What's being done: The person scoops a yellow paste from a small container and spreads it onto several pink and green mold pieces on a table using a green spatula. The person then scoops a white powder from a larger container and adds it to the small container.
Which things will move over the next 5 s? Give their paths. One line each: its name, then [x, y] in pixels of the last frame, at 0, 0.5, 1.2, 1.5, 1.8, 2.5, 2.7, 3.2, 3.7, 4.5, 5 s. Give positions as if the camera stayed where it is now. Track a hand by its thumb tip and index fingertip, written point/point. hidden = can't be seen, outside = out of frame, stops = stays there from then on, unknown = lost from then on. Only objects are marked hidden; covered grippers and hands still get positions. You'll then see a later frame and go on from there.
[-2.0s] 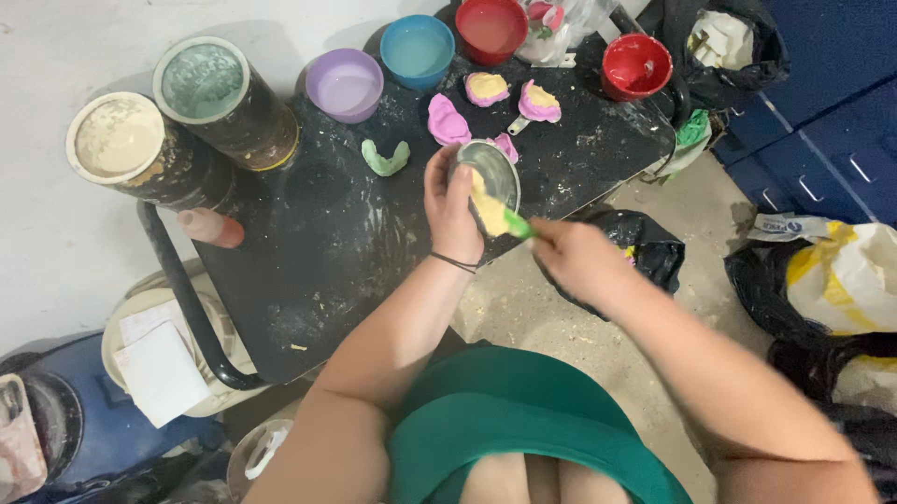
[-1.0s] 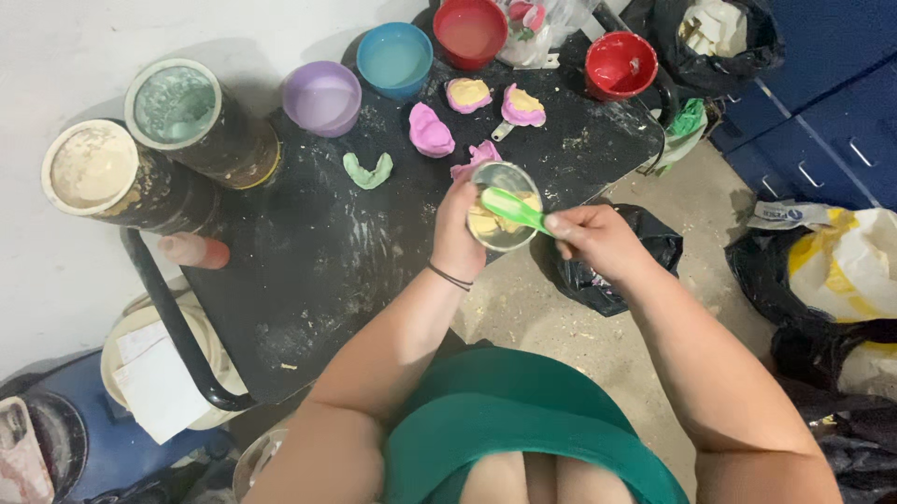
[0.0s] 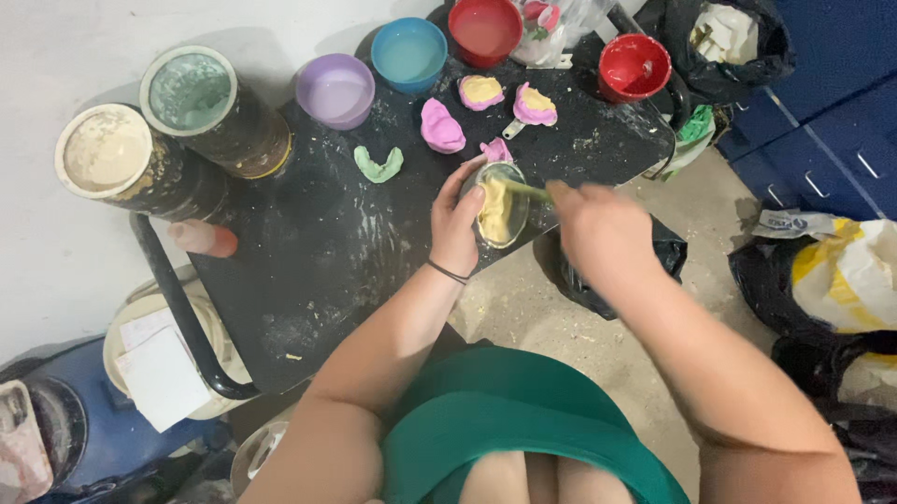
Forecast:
small gray-green mixing bowl: [499, 204] [479, 207] [474, 235] [470, 241] stops
green spatula: [533, 192] [507, 237] [549, 226] [564, 217] [575, 207] [542, 219] [531, 224] [524, 239] [499, 246] [481, 224] [510, 222]
pink dental impression mold: [495, 151] [495, 151] [495, 151] [491, 160] [504, 150] [399, 235] [399, 235] [401, 236] [413, 227] [445, 216] [456, 217]
left hand: [490, 189]/[483, 161] [463, 185]/[461, 166] [447, 215]/[462, 201] [480, 179]/[475, 151] [502, 174]/[494, 138] [384, 267]/[375, 201] [414, 270]/[368, 215] [416, 267]/[381, 215] [434, 257]/[387, 200] [466, 246]/[416, 197] [474, 245]/[429, 194]
right hand: [564, 213]/[562, 207] [531, 254]/[528, 240] [565, 238]/[556, 234] [578, 231]/[570, 226] [587, 220]/[577, 223] [560, 231]/[553, 238] [545, 237]/[540, 245] [541, 250]/[535, 258] [517, 262]/[507, 250] [511, 237]/[502, 220] [545, 227]/[534, 215]

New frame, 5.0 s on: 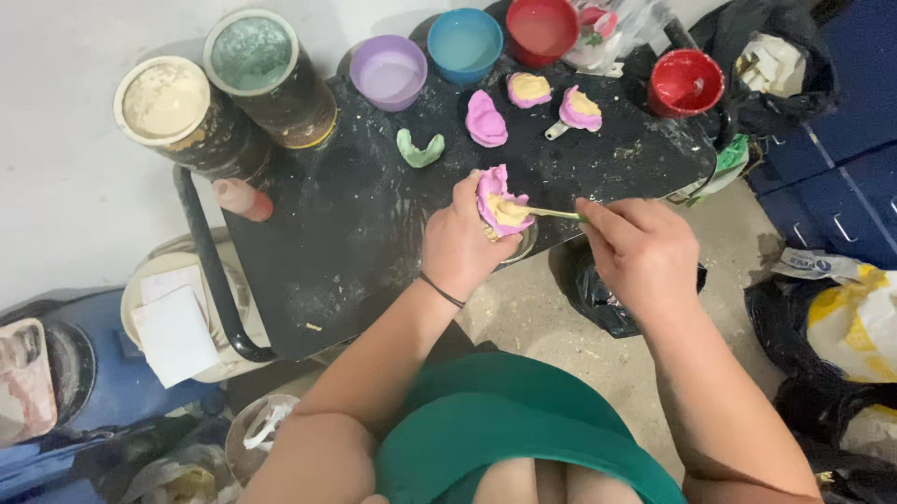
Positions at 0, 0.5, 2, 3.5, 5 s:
green spatula: [558, 214] [568, 215] [553, 202] [534, 218] [539, 216]
pink dental impression mold: [502, 204] [505, 202] [511, 215] [487, 243] [489, 244]
left hand: [516, 235]/[478, 178] [524, 236]/[481, 173] [512, 252]/[489, 187] [503, 271]/[463, 216] [504, 271]/[465, 216]
right hand: [593, 224]/[584, 210] [610, 221]/[601, 211] [580, 210]/[581, 197] [539, 210]/[543, 208] [549, 211]/[551, 210]

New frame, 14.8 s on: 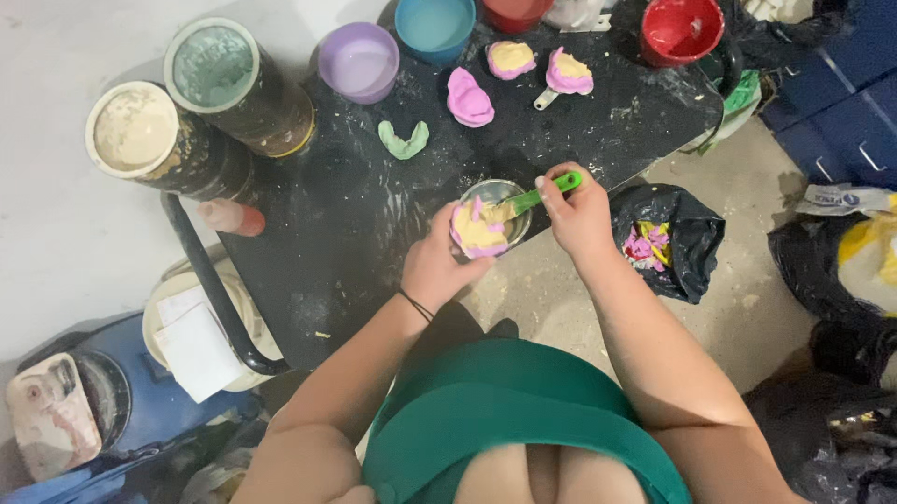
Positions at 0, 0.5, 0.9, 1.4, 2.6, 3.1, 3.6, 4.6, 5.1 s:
small gray-green mixing bowl: [496, 211] [496, 211] [496, 211] [496, 211] [496, 211] [496, 211] [496, 211] [531, 206] [538, 210]
green spatula: [533, 196] [533, 196] [531, 197] [540, 185] [540, 208] [530, 208] [565, 186] [547, 220] [565, 217]
pink dental impression mold: [478, 230] [480, 228] [480, 230] [475, 204] [465, 153] [532, 119] [522, 128] stops
left hand: [491, 259]/[455, 206] [495, 259]/[458, 204] [496, 260]/[458, 202] [489, 246]/[470, 173] [483, 188]/[449, 119] [536, 151]/[520, 89] [530, 146]/[497, 88] [515, 177]/[531, 166] [541, 190]/[543, 169]
right hand: [544, 181]/[547, 185] [544, 184]/[547, 186] [545, 185]/[547, 187] [550, 178]/[557, 170] [545, 209]/[551, 195] [539, 203]/[533, 200] [572, 183]/[562, 181] [583, 248]/[570, 235] [605, 240]/[591, 225]

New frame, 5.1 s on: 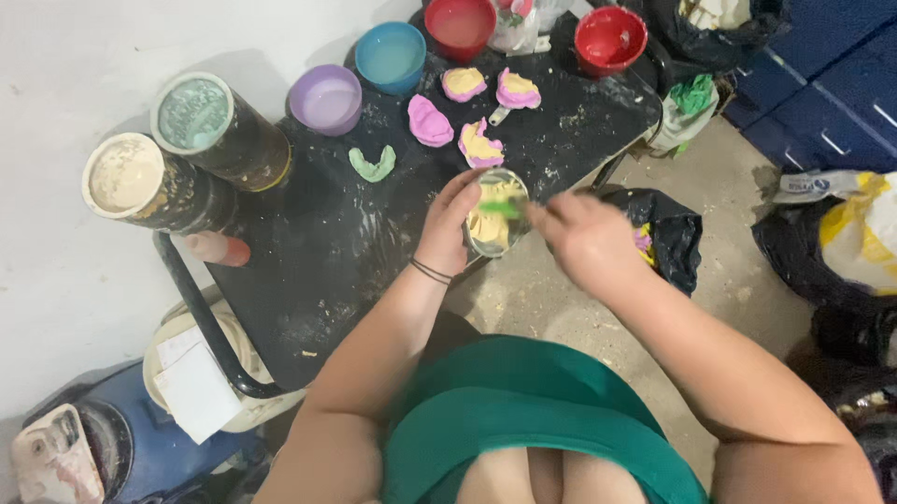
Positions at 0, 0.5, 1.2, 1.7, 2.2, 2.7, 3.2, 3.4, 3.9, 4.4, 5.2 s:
small gray-green mixing bowl: [496, 211] [486, 199] [517, 190] [494, 186] [456, 172] [431, 165] [426, 221] [436, 229] [447, 236] [451, 235] [445, 216]
green spatula: [509, 209] [513, 220] [547, 194] [537, 202] [496, 185] [464, 195] [509, 134] [500, 138] [498, 139] [503, 141] [495, 169]
left hand: [483, 186]/[489, 170] [479, 175]/[470, 152] [481, 154]/[504, 148] [459, 150]/[480, 144] [447, 155]/[437, 127] [398, 151]/[402, 134] [385, 197]/[404, 184] [398, 202]/[416, 189] [413, 207]/[430, 195] [416, 207]/[438, 195] [408, 188]/[431, 181]
right hand: [547, 225]/[533, 213] [538, 244]/[532, 229] [578, 196]/[558, 191] [556, 204]/[544, 209] [510, 211]/[506, 188] [479, 200]/[466, 201] [521, 142]/[519, 132] [521, 148]/[515, 133] [517, 149]/[513, 136] [520, 152]/[516, 139] [508, 180]/[497, 158]

